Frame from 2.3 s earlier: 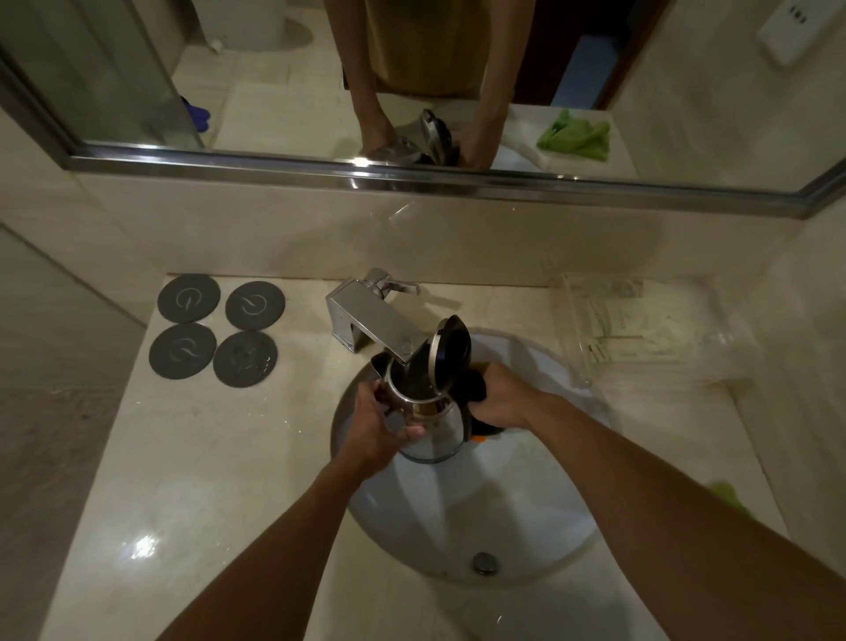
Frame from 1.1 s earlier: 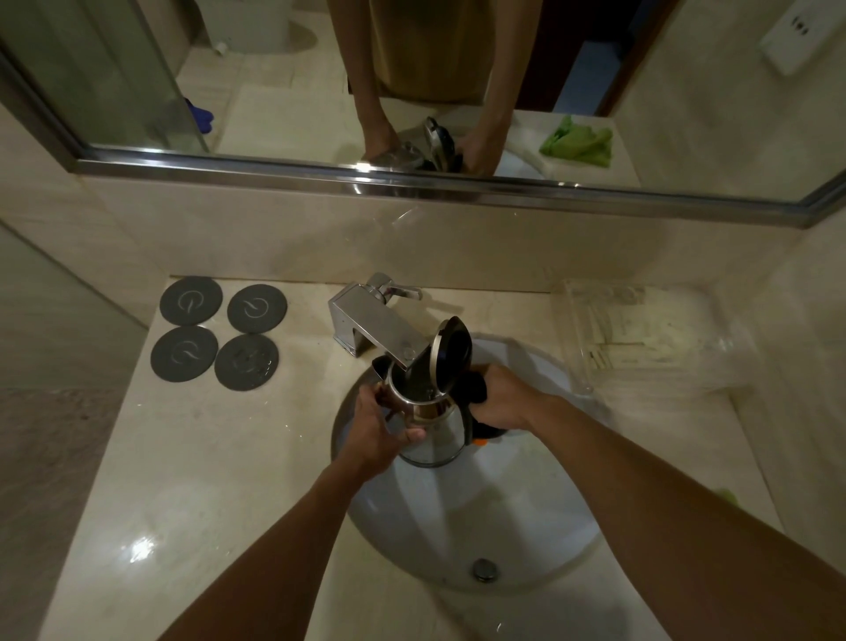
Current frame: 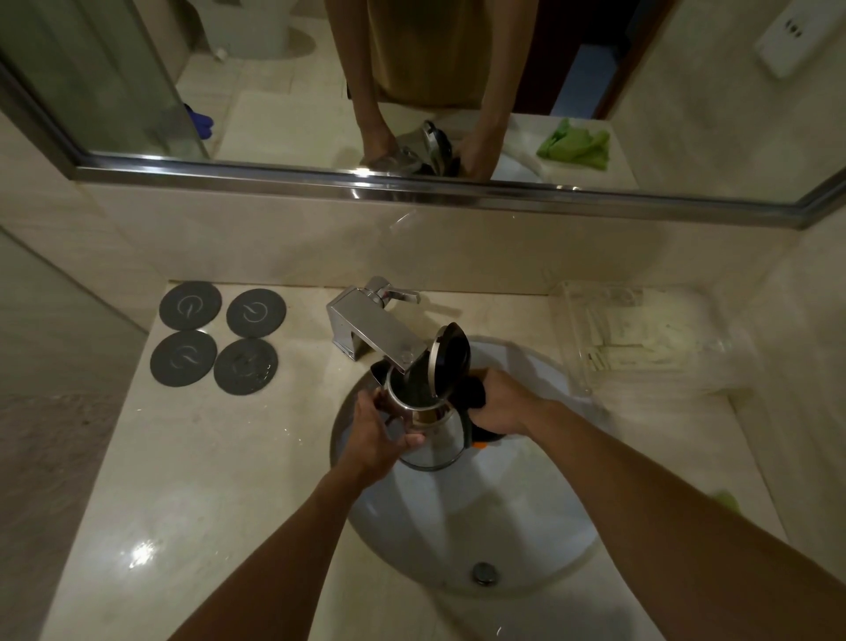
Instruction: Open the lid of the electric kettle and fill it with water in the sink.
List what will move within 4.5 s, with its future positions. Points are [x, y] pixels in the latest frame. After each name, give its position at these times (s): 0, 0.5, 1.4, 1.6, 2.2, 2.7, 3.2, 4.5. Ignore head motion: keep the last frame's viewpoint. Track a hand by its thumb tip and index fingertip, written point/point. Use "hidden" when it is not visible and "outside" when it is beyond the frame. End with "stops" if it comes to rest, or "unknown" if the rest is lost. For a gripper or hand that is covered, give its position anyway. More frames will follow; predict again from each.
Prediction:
stainless steel electric kettle: [431, 419] [433, 420] [432, 419] [432, 419] [430, 419] [430, 417] [430, 417] [400, 463]
left hand: [422, 439]/[390, 395] [424, 441]/[392, 393] [424, 441]/[392, 394] [425, 441]/[393, 396] [424, 441]/[390, 394] [431, 443]/[391, 368] [432, 441]/[390, 368] [396, 553]/[345, 429]
right hand: [467, 409]/[464, 408] [466, 414]/[461, 410] [468, 410]/[463, 409] [469, 410]/[464, 409] [467, 407]/[465, 408] [468, 406]/[468, 405] [464, 403]/[467, 403] [471, 502]/[455, 471]

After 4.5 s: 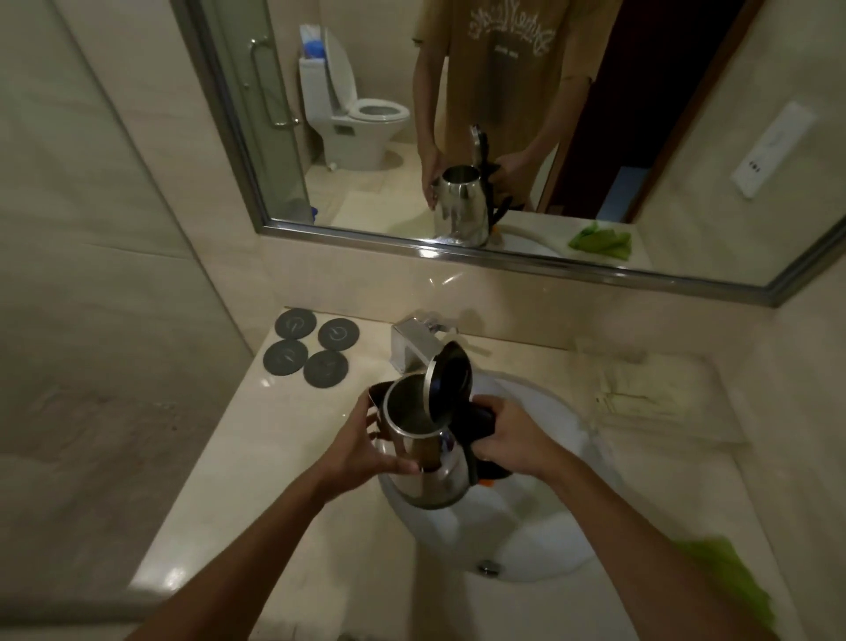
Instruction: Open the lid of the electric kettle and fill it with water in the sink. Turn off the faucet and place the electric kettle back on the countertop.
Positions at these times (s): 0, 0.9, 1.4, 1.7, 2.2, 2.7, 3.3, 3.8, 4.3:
stainless steel electric kettle: [430, 443] [334, 465] [328, 468] [328, 465] [342, 469] [342, 469] [342, 469] [325, 470] [337, 466]
left hand: [420, 469]/[398, 387] [292, 493]/[306, 398] [282, 481]/[296, 399] [252, 421]/[278, 398] [379, 354]/[391, 351] [393, 360]/[396, 360] [402, 380]/[404, 379] [376, 447]/[355, 402] [369, 480]/[347, 408]
right hand: [476, 450]/[468, 431] [332, 496]/[343, 477] [308, 424]/[358, 425] [320, 414]/[348, 428] [444, 366]/[459, 381] [416, 331]/[449, 322] [421, 375]/[434, 351] [393, 465]/[398, 476] [447, 506]/[449, 517]

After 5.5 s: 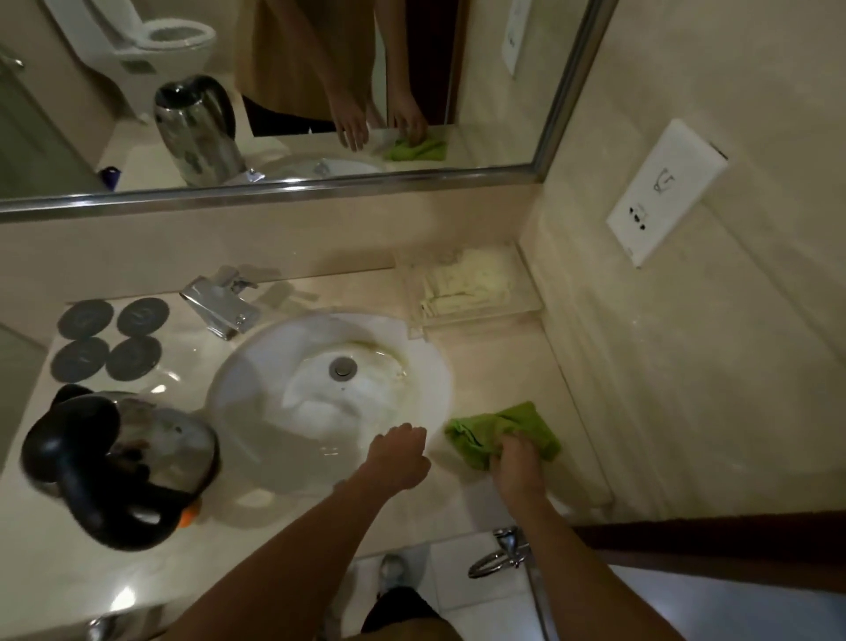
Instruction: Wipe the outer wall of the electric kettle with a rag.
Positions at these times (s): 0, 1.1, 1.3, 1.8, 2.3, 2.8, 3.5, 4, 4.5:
stainless steel electric kettle: [126, 463] [118, 468] [107, 477] [109, 475] [105, 474] [106, 473] [106, 481] [88, 477] [95, 478]
green rag: [500, 432] [148, 434] [137, 428] [179, 437] [181, 450] [177, 452] [180, 448] [180, 472] [190, 480]
left hand: [418, 453]/[418, 441] [126, 481]/[78, 403] [109, 506]/[78, 413] [108, 505]/[78, 412] [109, 503]/[76, 413] [107, 503]/[76, 413] [90, 481]/[82, 415] [46, 450]/[81, 419] [66, 456]/[83, 420]
right hand: [503, 455]/[498, 451] [138, 393]/[141, 404] [126, 412]/[122, 404] [135, 397]/[139, 414] [128, 393]/[129, 418] [127, 395]/[139, 420] [157, 423]/[181, 424] [115, 449]/[168, 427] [152, 452]/[170, 452]

